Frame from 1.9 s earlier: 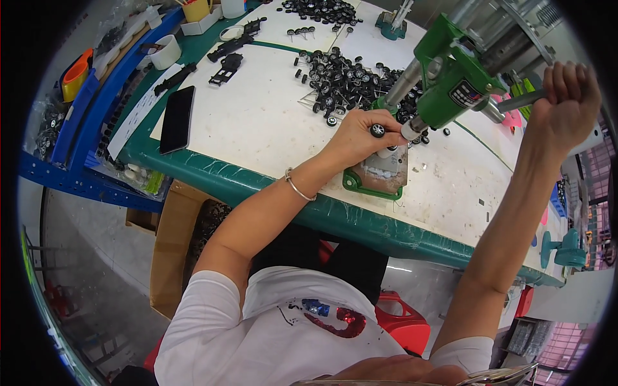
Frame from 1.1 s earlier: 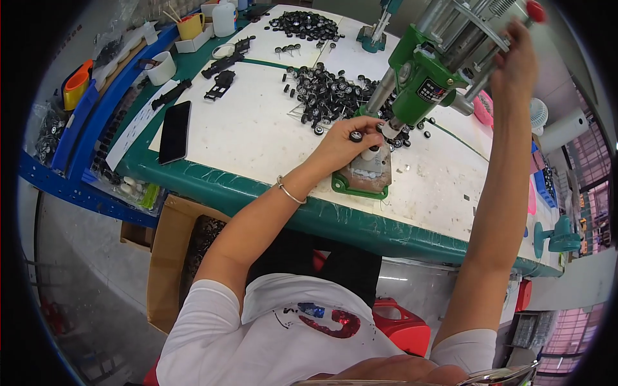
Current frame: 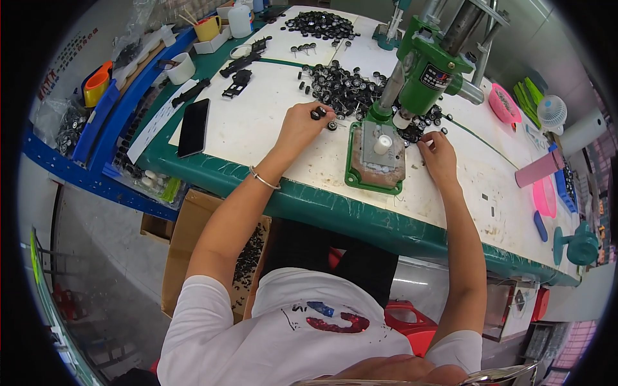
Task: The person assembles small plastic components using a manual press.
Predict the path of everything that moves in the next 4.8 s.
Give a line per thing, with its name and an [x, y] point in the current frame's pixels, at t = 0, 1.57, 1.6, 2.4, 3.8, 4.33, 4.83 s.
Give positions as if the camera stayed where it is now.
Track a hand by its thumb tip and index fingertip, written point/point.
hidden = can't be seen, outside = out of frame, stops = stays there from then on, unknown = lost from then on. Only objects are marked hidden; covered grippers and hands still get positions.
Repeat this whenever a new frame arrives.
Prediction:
metal press lever with red knob: [483, 58] [483, 58] [483, 58] [483, 58] [500, 68] [488, 58] [482, 55]
bunch of black toy wheels on axles: [318, 114] [338, 118] [343, 118] [376, 123] [372, 130] [337, 124] [321, 117]
small black toy wheel: [426, 142] [379, 139] [379, 139] [387, 143] hidden hidden hidden
left hand: [333, 118]/[328, 117] [364, 127]/[362, 124] [367, 126]/[365, 122] [399, 136]/[396, 131] [396, 140]/[395, 135] [345, 94]/[343, 104] [334, 123]/[330, 121]
right hand: [423, 144]/[426, 142] [381, 148]/[382, 138] [378, 148]/[379, 138] [481, 91]/[472, 84] [561, 39]/[560, 68] [476, 66]/[469, 67] [440, 133]/[439, 129]

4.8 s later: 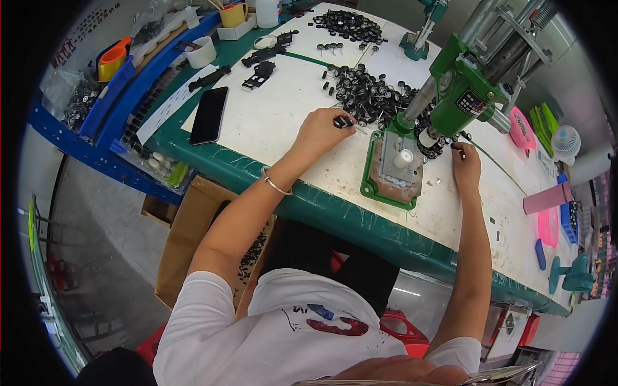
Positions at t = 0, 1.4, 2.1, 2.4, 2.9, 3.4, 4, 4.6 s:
metal press lever with red knob: [519, 85] [519, 85] [514, 89] [531, 89] [541, 105] [548, 130] [524, 89] [520, 86]
bunch of black toy wheels on axles: [342, 122] [383, 134] [393, 134] [404, 139] [400, 139] [391, 139] [370, 126] [332, 111]
small black toy wheel: [460, 150] [409, 156] [409, 156] [409, 156] [409, 156] hidden hidden hidden
left hand: [354, 129]/[350, 126] [406, 150]/[402, 142] [412, 147]/[410, 138] [422, 154]/[419, 146] [415, 154]/[413, 145] [410, 154]/[409, 144] [379, 101]/[382, 108] [352, 109]/[351, 108]
right hand: [456, 151]/[456, 147] [428, 144]/[419, 142] [530, 10]/[524, 16] [556, 38]/[551, 42] unknown

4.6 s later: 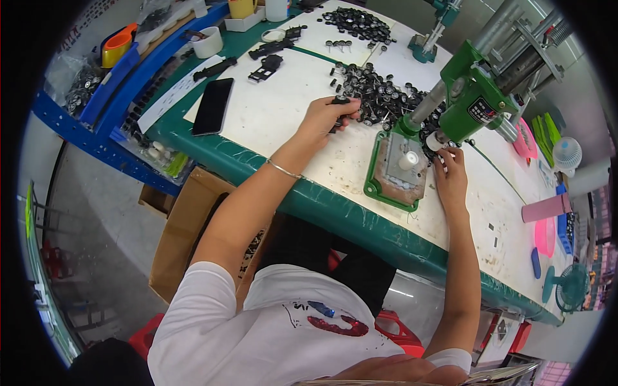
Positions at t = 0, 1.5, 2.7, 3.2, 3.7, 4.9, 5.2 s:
metal press lever with red knob: [528, 96] [528, 96] [540, 111] [545, 130] [535, 96] [525, 95] [525, 95]
bunch of black toy wheels on axles: [339, 108] [382, 130] [404, 144] [399, 143] [373, 119] hidden hidden
small black toy wheel: [441, 156] [413, 158] [413, 158] [413, 158] hidden hidden hidden
small black toy wheel: hidden hidden hidden hidden hidden [438, 154] [420, 156]
left hand: [359, 107]/[359, 106] [402, 145]/[402, 138] [426, 159]/[422, 150] [422, 158]/[419, 151] [376, 97]/[382, 100] [316, 144]/[319, 136] [341, 113]/[343, 108]
right hand: [439, 160]/[438, 153] [463, 143]/[456, 136] unknown

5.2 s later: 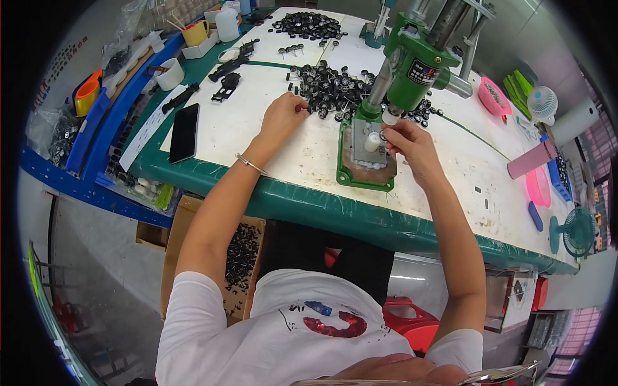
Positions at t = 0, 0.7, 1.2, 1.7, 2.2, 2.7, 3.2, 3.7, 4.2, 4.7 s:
metal press lever with red knob: [471, 50] [471, 50] [479, 46] [495, 49] [486, 75] [489, 47] [478, 50] stops
bunch of black toy wheels on axles: [306, 108] [324, 114] [380, 127] [383, 131] [383, 132] [341, 100] [329, 115] [316, 103] [328, 108] [358, 121]
small black toy wheel: hidden hidden hidden hidden hidden hidden [406, 134] [406, 126] [378, 141] [378, 139]
left hand: [305, 114]/[305, 109] [325, 119]/[323, 116] [388, 133]/[387, 127] [390, 134]/[388, 129] [387, 137]/[385, 130] [353, 106]/[353, 101] [336, 117]/[331, 114] [329, 97]/[333, 102] [346, 113]/[346, 109] [381, 132]/[380, 126]
right hand: [388, 131]/[385, 130] [392, 127]/[387, 124] [499, 35]/[484, 31] outside [566, 57]/[561, 85] outside [412, 139]/[411, 133] [408, 134]/[409, 125] [382, 146]/[382, 136] [400, 132]/[401, 116]

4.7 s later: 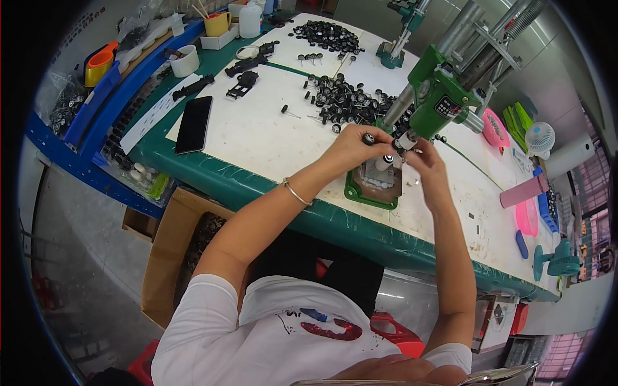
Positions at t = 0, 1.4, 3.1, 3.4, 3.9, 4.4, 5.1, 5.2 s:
metal press lever with red knob: [492, 87] [501, 114] [488, 88] [488, 88] [505, 83] [500, 95] [493, 86] [493, 87]
bunch of black toy wheels on axles: [370, 139] [374, 144] [361, 134] [371, 144] [383, 142] [380, 144] [373, 133] [366, 127]
left hand: [391, 152]/[390, 146] [396, 156]/[397, 151] [377, 146]/[374, 141] [388, 156]/[385, 149] [400, 156]/[396, 149] [400, 158]/[397, 151] [392, 143]/[390, 135] [387, 135]/[386, 130]
right hand: [407, 154]/[409, 139] [566, 99]/[560, 126] [387, 166]/[387, 152] [398, 161]/[400, 147] [512, 36]/[501, 30] [543, 48]/[537, 49] [524, 43]/[515, 36] [518, 40]/[509, 32]

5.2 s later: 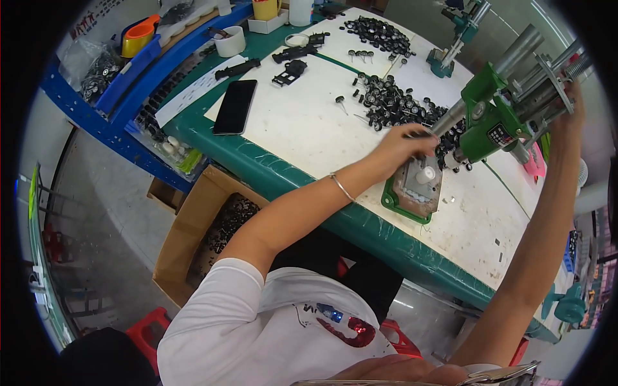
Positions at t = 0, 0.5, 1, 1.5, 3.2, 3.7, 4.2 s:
metal press lever with red knob: [545, 120] [537, 119] [537, 119] [537, 119] [549, 155] [548, 123] [540, 121]
bunch of black toy wheels on axles: [415, 136] [334, 93] [351, 96] [400, 131] [421, 157] [411, 131] [359, 115]
small black toy wheel: hidden hidden [447, 166] [430, 170] [428, 174] hidden hidden
left hand: [436, 149]/[434, 143] [348, 103]/[331, 101] [350, 108]/[341, 102] [416, 144]/[416, 142] [435, 172]/[436, 161] [429, 145]/[428, 137] [365, 121]/[353, 112]
right hand: [572, 76]/[564, 65] [475, 151]/[471, 150] [447, 173]/[449, 166] [435, 178]/[437, 170] [606, 156]/[594, 178] [564, 72]/[559, 74] [469, 158]/[467, 153]

